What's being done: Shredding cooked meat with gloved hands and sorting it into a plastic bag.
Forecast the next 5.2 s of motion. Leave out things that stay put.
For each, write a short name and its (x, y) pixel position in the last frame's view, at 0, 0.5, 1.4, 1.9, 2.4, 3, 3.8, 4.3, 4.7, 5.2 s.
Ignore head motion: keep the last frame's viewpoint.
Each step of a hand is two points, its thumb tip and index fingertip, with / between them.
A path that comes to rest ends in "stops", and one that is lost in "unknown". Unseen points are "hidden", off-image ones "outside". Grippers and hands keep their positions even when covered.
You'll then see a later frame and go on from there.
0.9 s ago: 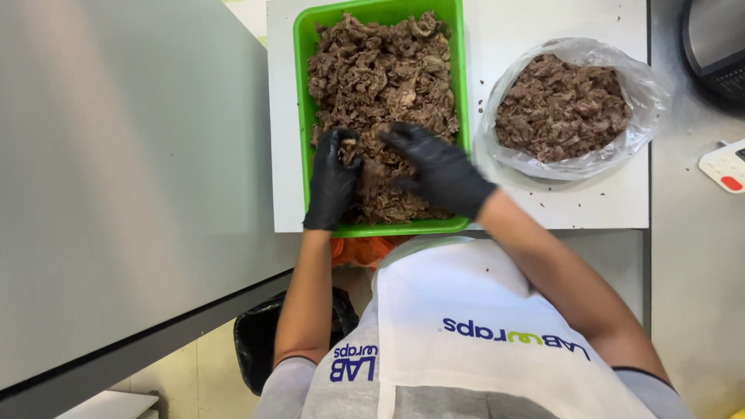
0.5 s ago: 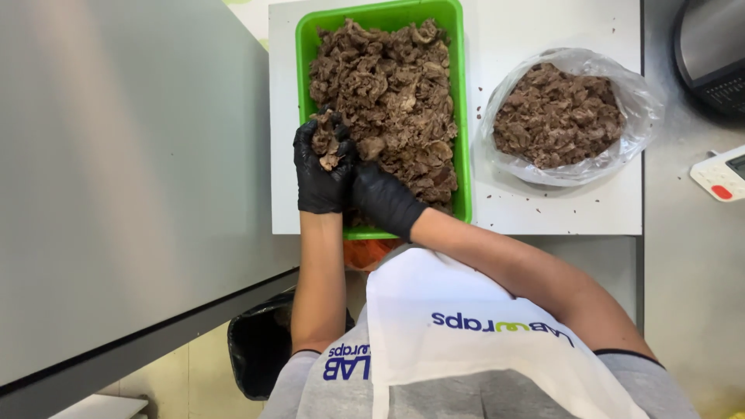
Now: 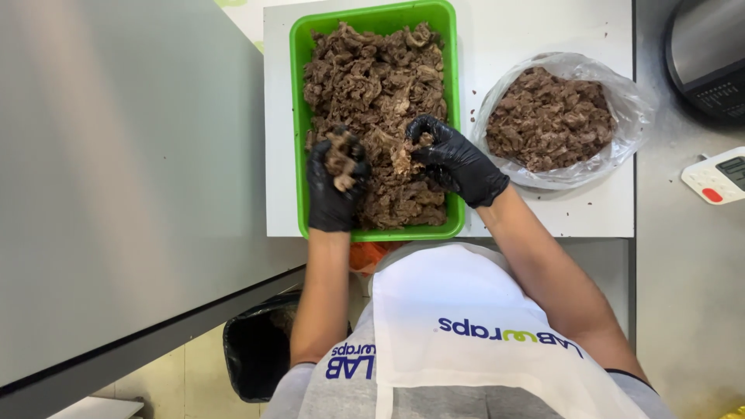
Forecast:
handful of cooked meat: (340, 159) (516, 96) (551, 92) (588, 109) (603, 98) (590, 101) (582, 106) (583, 102) (584, 102) (573, 112)
left hand: (332, 141)/(346, 129) (510, 86)/(503, 73) (573, 91)/(558, 76) (573, 96)/(570, 91) (611, 100)/(608, 78) (583, 108)/(581, 91) (578, 113)/(563, 103) (566, 112)/(564, 93) (572, 106)/(569, 100) (520, 109)/(535, 106)
right hand: (404, 151)/(406, 137) (512, 108)/(536, 92) (600, 106)/(612, 100) (608, 106)/(610, 95) (624, 92)/(618, 73) (594, 96)/(601, 85) (577, 121)/(590, 100) (600, 105)/(609, 73) (587, 107)/(592, 92) (607, 91)/(602, 86)

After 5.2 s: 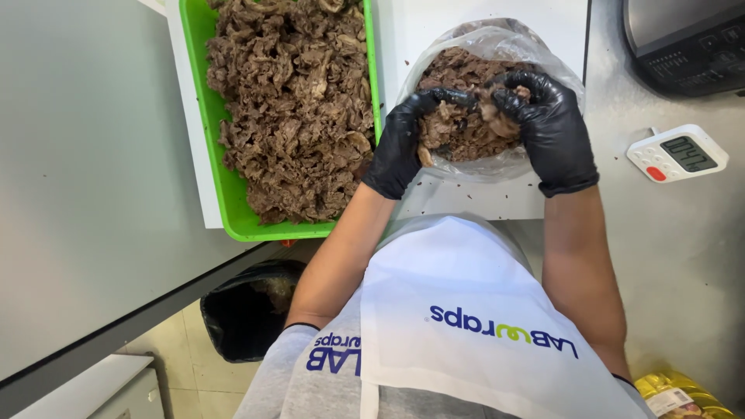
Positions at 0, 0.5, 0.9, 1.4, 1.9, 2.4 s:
handful of cooked meat: (471, 114) (479, 104) (469, 100) (482, 93) (478, 101) (470, 95)
left hand: (423, 106)/(438, 104) (476, 120)/(468, 99) (455, 105)/(448, 90) (475, 114)/(474, 82) (455, 110)/(462, 75) (458, 100)/(465, 75)
right hand: (498, 96)/(493, 89) (487, 104)/(490, 83) (492, 105)/(501, 89) (493, 101)/(499, 81) (495, 118)/(489, 88) (485, 105)/(484, 71)

